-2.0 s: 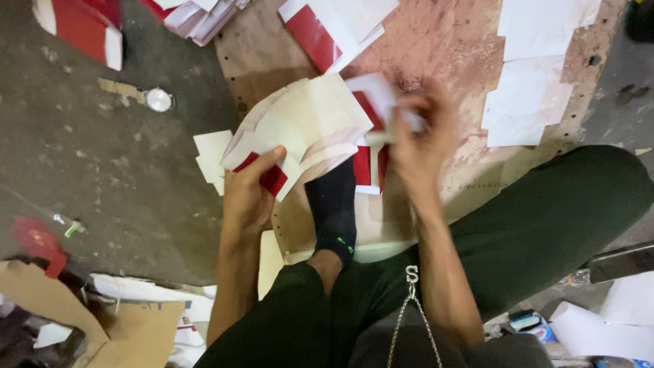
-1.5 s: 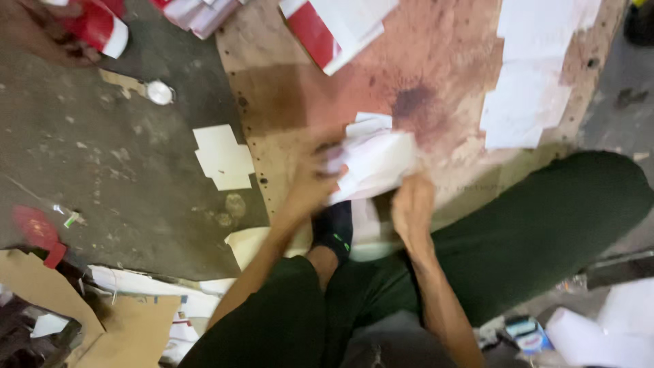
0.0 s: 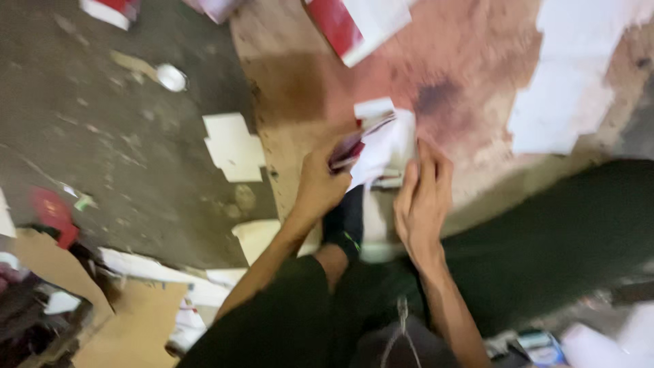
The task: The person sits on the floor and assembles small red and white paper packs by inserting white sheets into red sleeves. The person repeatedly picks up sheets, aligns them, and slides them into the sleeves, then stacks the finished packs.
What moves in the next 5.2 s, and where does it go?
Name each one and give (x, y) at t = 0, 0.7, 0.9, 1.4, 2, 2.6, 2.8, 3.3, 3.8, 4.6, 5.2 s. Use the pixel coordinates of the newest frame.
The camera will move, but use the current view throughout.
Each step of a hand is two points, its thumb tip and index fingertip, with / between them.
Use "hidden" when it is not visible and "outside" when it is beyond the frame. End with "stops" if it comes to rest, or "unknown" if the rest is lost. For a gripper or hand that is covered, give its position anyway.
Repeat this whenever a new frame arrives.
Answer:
stack of red and white paper blanks: (376, 146) (380, 149) (382, 149) (377, 144) (363, 129) (374, 155) (368, 141) (363, 144) (383, 162) (354, 129) (372, 162)
left hand: (347, 156)/(341, 141) (350, 146)/(350, 118) (354, 143)/(353, 108) (353, 144)/(352, 116) (346, 173)/(343, 146) (343, 150)/(338, 127) (335, 136)/(331, 104) (334, 145)/(331, 124) (350, 162)/(349, 144) (340, 153)/(336, 129) (359, 160)/(346, 124)
right hand: (399, 165)/(401, 151) (405, 157)/(406, 142) (410, 153)/(410, 136) (403, 151)/(404, 135) (404, 177)/(404, 166) (399, 170)/(402, 154) (426, 219)/(421, 203) (402, 173)/(403, 157) (412, 183)/(409, 165) (395, 193)/(397, 178) (402, 163)/(403, 139)

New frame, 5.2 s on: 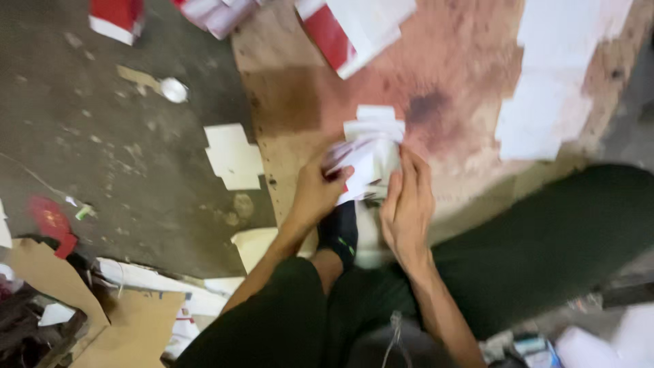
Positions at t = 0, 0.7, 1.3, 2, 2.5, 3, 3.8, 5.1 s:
stack of red and white paper blanks: (363, 167) (361, 168) (355, 154) (360, 162) (367, 161) (370, 158) (360, 162) (332, 142)
left hand: (351, 165)/(339, 132) (342, 176)/(319, 147) (335, 175)/(332, 159) (343, 156)/(330, 138) (349, 159)/(334, 138) (351, 154)/(333, 126) (350, 147)/(327, 118) (332, 151)/(327, 137)
right hand: (390, 167)/(391, 144) (388, 174)/(394, 156) (380, 183)/(385, 167) (384, 162)/(386, 147) (380, 168)/(386, 150) (384, 164)/(392, 140) (379, 163)/(386, 140) (383, 182)/(385, 170)

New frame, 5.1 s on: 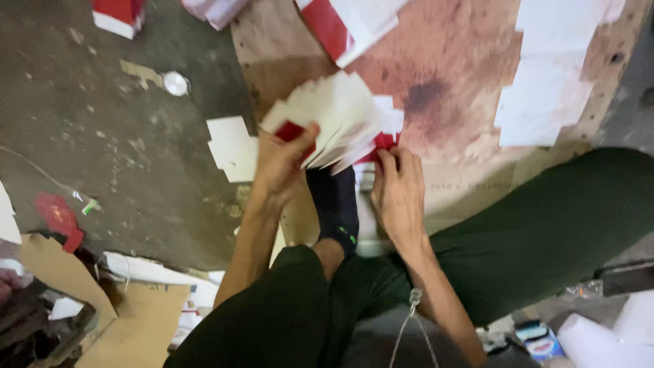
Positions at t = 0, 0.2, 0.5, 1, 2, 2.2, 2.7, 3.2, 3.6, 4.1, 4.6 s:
stack of red and white paper blanks: (325, 121) (362, 148) (360, 138) (345, 136) (349, 135) (340, 113) (324, 124) (331, 134) (362, 138) (337, 105) (364, 140)
left hand: (326, 131)/(321, 115) (344, 140)/(336, 125) (341, 142)/(330, 135) (329, 132)/(319, 132) (345, 134)/(335, 131) (331, 129)/(323, 127) (306, 127)/(290, 124) (326, 135)/(322, 136) (345, 135)/(327, 129) (332, 131)/(327, 121) (339, 145)/(334, 131)
right hand: (380, 160)/(381, 148) (381, 165)/(386, 151) (392, 155)/(400, 140) (373, 161)/(377, 149) (378, 161)/(383, 150) (373, 172)/(379, 155) (363, 166)/(371, 144) (367, 169)/(377, 149) (375, 162)/(386, 137) (373, 167)/(382, 147) (380, 164)/(396, 149)

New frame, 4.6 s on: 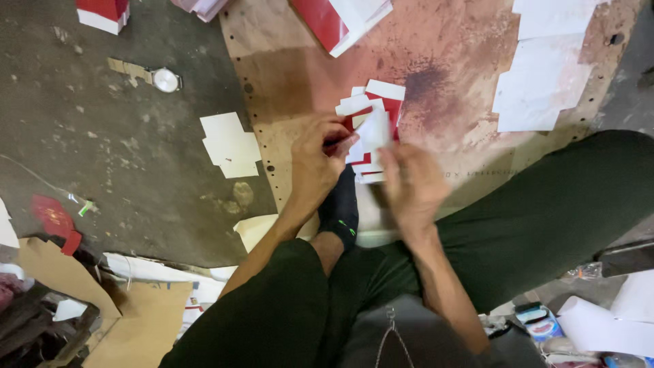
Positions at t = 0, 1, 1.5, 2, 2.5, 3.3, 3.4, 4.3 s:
stack of red and white paper blanks: (340, 20) (340, 20) (340, 20) (340, 20) outside (371, 173) (372, 196) (363, 146)
left hand: (341, 139)/(336, 126) (367, 145)/(354, 120) (356, 143)/(370, 117) (374, 165)/(379, 119) (355, 26)/(339, 1) (355, 175)/(361, 141) (349, 192)/(361, 156) (340, 138)/(338, 114)
right hand: (382, 159)/(398, 145) (383, 160)/(385, 142) (379, 164)/(380, 137) (401, 106)/(405, 87) outside (387, 170)/(397, 156) (380, 175)/(390, 166) (386, 144)/(390, 123)

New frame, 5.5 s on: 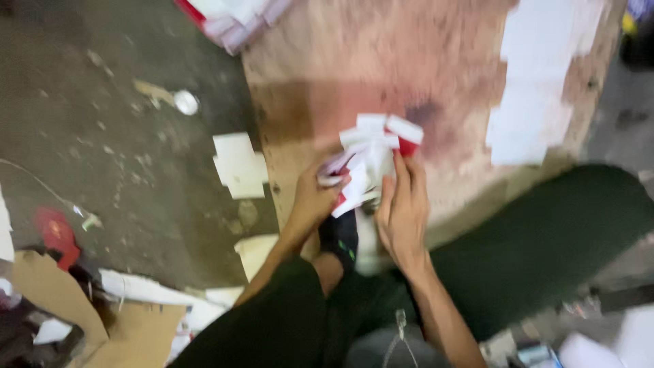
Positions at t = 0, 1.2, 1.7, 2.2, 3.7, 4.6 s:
stack of red and white paper blanks: (358, 176) (356, 179) (355, 183) (357, 191) (351, 173) (349, 165)
left hand: (341, 171)/(334, 150) (343, 168)/(338, 150) (332, 174)/(324, 147) (340, 176)/(330, 152) (334, 166)/(322, 146) (329, 178)/(325, 162)
right hand: (383, 170)/(387, 151) (379, 173)/(385, 153) (378, 179)/(382, 159) (380, 184)/(384, 163) (371, 183)/(383, 162) (366, 208)/(381, 186)

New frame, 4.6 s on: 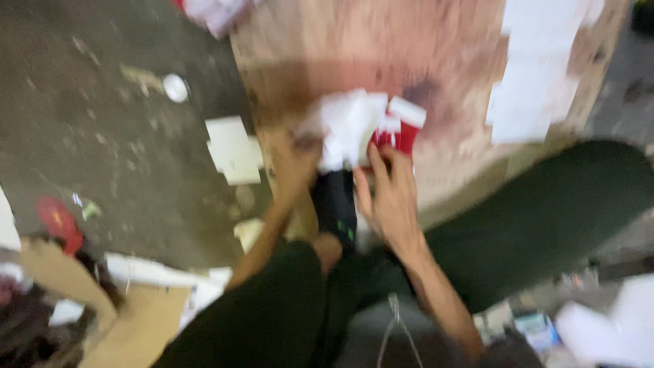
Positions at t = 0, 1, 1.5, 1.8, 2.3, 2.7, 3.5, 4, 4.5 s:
stack of red and white paper blanks: (340, 131) (350, 142) (350, 142) (349, 142) (323, 113) (344, 149) (338, 134) (350, 146) (350, 150)
left hand: (323, 146)/(319, 131) (336, 136)/(321, 118) (334, 136)/(321, 112) (333, 119)/(322, 97) (326, 131)/(314, 114) (337, 145)/(325, 129) (343, 146)/(332, 140) (340, 152)/(332, 150) (333, 150)/(324, 142)
right hand: (360, 174)/(375, 150) (366, 153)/(375, 127) (363, 155)/(372, 131) (366, 150)/(380, 125) (363, 172)/(372, 146) (360, 168)/(370, 147) (360, 173)/(368, 150) (379, 159)/(388, 151) (367, 169)/(369, 156)

